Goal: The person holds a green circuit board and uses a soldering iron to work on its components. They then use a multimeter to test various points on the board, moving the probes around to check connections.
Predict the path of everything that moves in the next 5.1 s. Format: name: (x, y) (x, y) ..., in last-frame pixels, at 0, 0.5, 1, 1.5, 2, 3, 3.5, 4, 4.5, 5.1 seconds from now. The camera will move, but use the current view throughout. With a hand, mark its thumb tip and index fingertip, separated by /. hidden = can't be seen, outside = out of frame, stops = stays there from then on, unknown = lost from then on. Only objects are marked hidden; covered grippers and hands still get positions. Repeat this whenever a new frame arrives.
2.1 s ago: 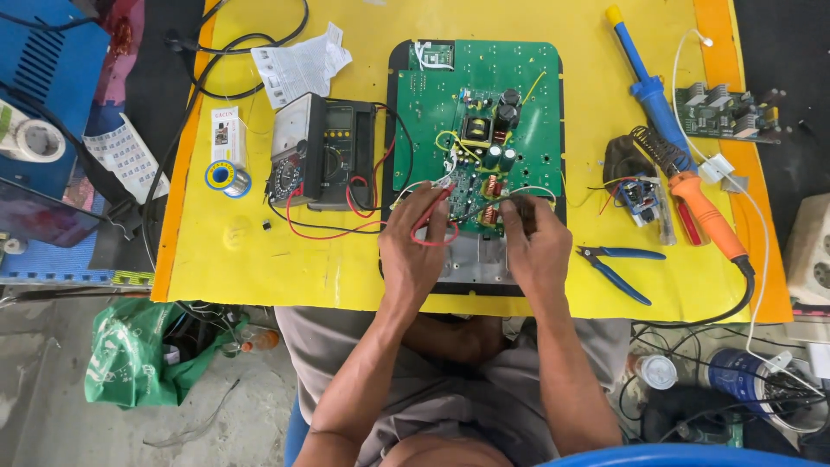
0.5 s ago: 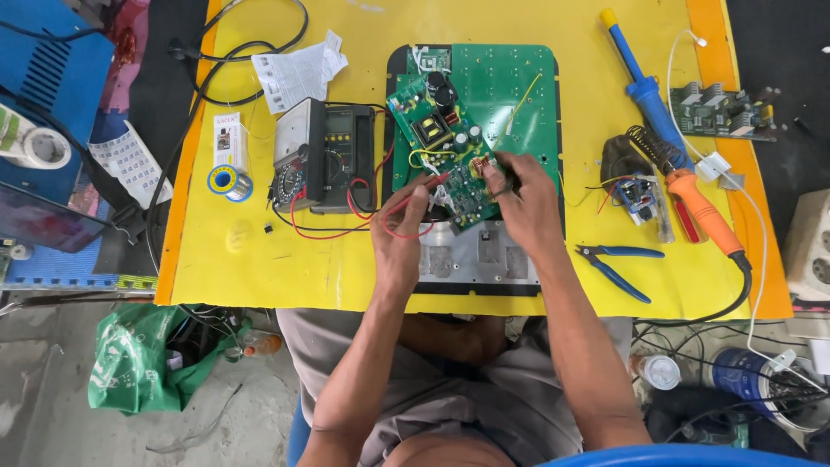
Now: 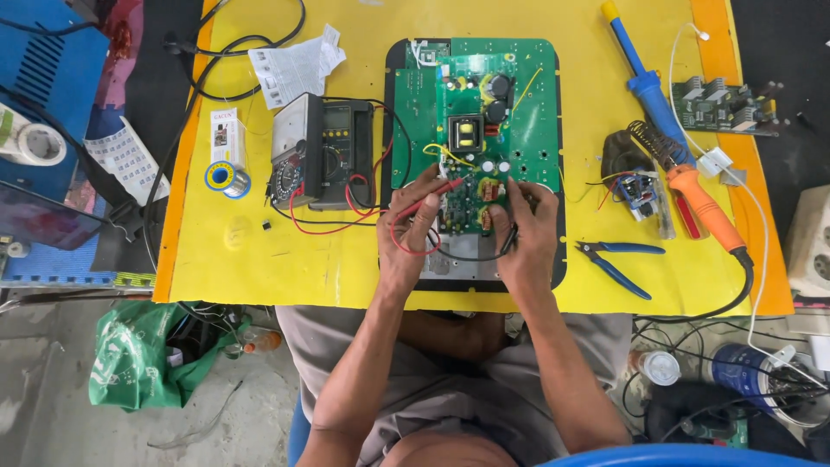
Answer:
small green power supply board: (473, 145) (477, 160) (478, 157) (477, 160) (479, 164) (484, 171) stops
black digital multimeter: (345, 153) (345, 153) (345, 153) (345, 153) (345, 153) (345, 153) (347, 151) (314, 134) stops
red multimeter probe: (431, 197) (446, 226) (456, 219) (435, 212) (424, 224) (440, 309) hidden hidden hidden hidden
black multimeter probe: (510, 233) (514, 234) (515, 235) (533, 227) (522, 181) (452, 297) hidden hidden hidden hidden
blue-handled wire cutters: (615, 259) (615, 259) (615, 259) (615, 259) (615, 259) (615, 259) (615, 259) (606, 252) (612, 248) (619, 243)
orange soldering iron in coil stand: (691, 191) (691, 191) (691, 191) (691, 191) (691, 191) (691, 191) (691, 191) (691, 191) (691, 191) (722, 181)
small blue module with wires: (637, 192) (637, 192) (637, 192) (637, 192) (637, 192) (637, 192) (637, 192) (637, 192) (638, 189) (655, 171)
left hand: (438, 196)/(443, 178) (455, 229)/(454, 210) (463, 219)/(461, 203) (438, 217)/(438, 202) (432, 230)/(435, 213) (461, 278)/(486, 264) (380, 203)/(360, 177) (328, 182)/(323, 163) (334, 196)/(331, 162) (337, 196)/(334, 162)
right hand: (498, 205)/(511, 178) (497, 206)/(506, 185) (501, 205)/(509, 182) (521, 198)/(525, 174) (498, 160)/(501, 146) (471, 265)/(472, 248) (508, 274)/(537, 248) (585, 265)/(607, 240) (604, 210)/(661, 188) (628, 176)/(690, 156)

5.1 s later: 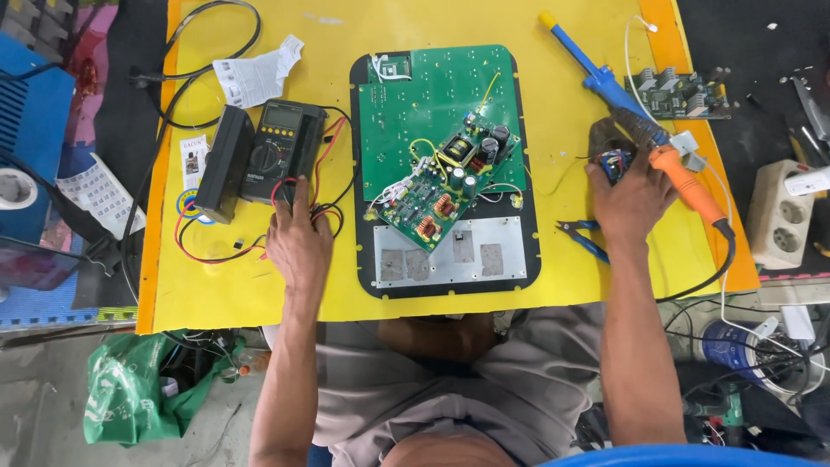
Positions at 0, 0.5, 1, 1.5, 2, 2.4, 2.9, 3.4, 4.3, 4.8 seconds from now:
large green circuit board on black panel: (444, 170) (444, 170) (444, 170) (441, 173) (440, 161) (438, 149) (440, 143) (447, 141) (459, 172) (434, 199)
black digital multimeter: (279, 152) (280, 152) (245, 188) stops
blue-handled wire cutters: (584, 235) (584, 235) (568, 195) (598, 153) stops
orange soldering iron in coil stand: (674, 169) (708, 146) stops
small blue module with wires: (613, 163) (646, 152) stops
left hand: (310, 213)/(303, 180) (322, 232)/(295, 181) (346, 157)/(345, 140) (381, 55)/(373, 61) (328, 85)/(313, 99) (319, 97)/(302, 109) (314, 114)/(305, 146) (295, 97)/(282, 120) (381, 211)/(339, 203) (410, 300)/(355, 271)
right hand: (591, 170)/(645, 146) (608, 160)/(685, 144) (569, 195)/(581, 173) (490, 284)/(528, 240) (534, 227)/(564, 188) (478, 255)/(524, 212) (491, 241)/(540, 187) (533, 217)/(554, 178) (574, 183)/(585, 170) (545, 138)/(532, 130)

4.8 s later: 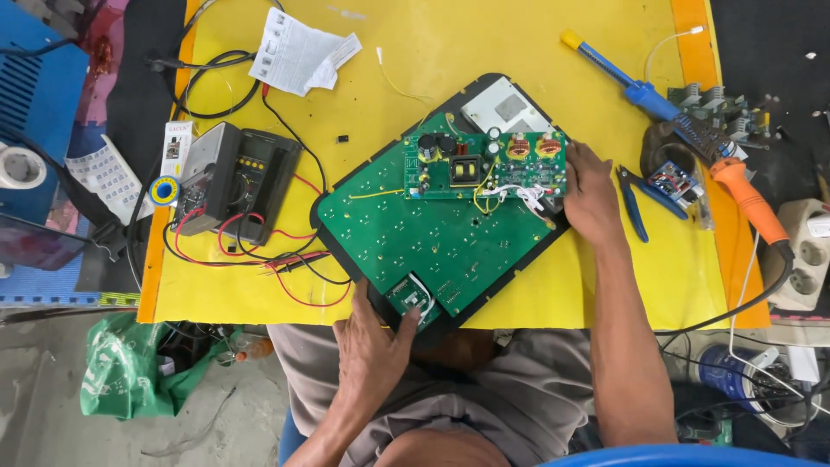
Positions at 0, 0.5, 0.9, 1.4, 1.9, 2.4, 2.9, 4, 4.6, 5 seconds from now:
small green power supply board: (486, 166) (486, 166) (466, 146) (483, 129) (491, 128) stops
left hand: (416, 313)/(362, 278) (461, 352)/(411, 292) (407, 180)/(380, 162) (399, 137)/(385, 113) (408, 123)/(395, 84) (408, 122)/(395, 88) (402, 126)/(392, 89) (414, 124)/(388, 87) (413, 125)/(393, 89) (411, 123)/(393, 91)
right hand: (568, 158)/(555, 147) (533, 112)/(522, 96) (536, 113)/(532, 117) (555, 129)/(553, 129) (551, 145)/(553, 138) (548, 137)/(550, 131) (548, 139)/(551, 130) (488, 166)/(567, 117) (498, 158)/(564, 119) (490, 159)/(567, 114)

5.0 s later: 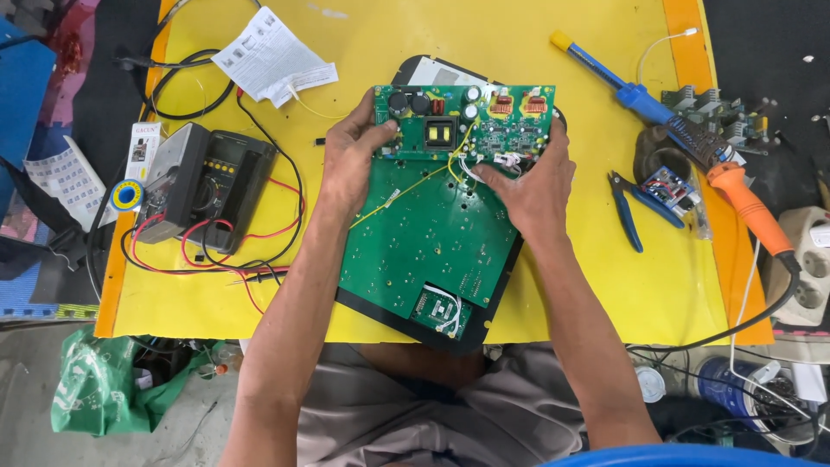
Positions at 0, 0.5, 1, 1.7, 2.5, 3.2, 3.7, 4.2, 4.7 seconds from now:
small green power supply board: (463, 122) (459, 121) (463, 116) (459, 116) (456, 120) (459, 117) (461, 118) (464, 123) (448, 156)
left hand: (391, 125)/(373, 92) (384, 122)/(370, 93) (382, 122)/(367, 84) (383, 122)/(364, 84) (381, 122)/(361, 84) (387, 121)/(361, 80) (392, 121)/(364, 78) (395, 125)/(369, 86) (392, 187)/(353, 158)
right hand: (475, 163)/(557, 116) (527, 152)/(536, 121) (532, 147)/(540, 127) (500, 168)/(535, 124) (498, 172)/(537, 131) (498, 169)/(537, 130) (498, 153)/(539, 133) (508, 142)/(540, 133) (505, 143)/(517, 119)

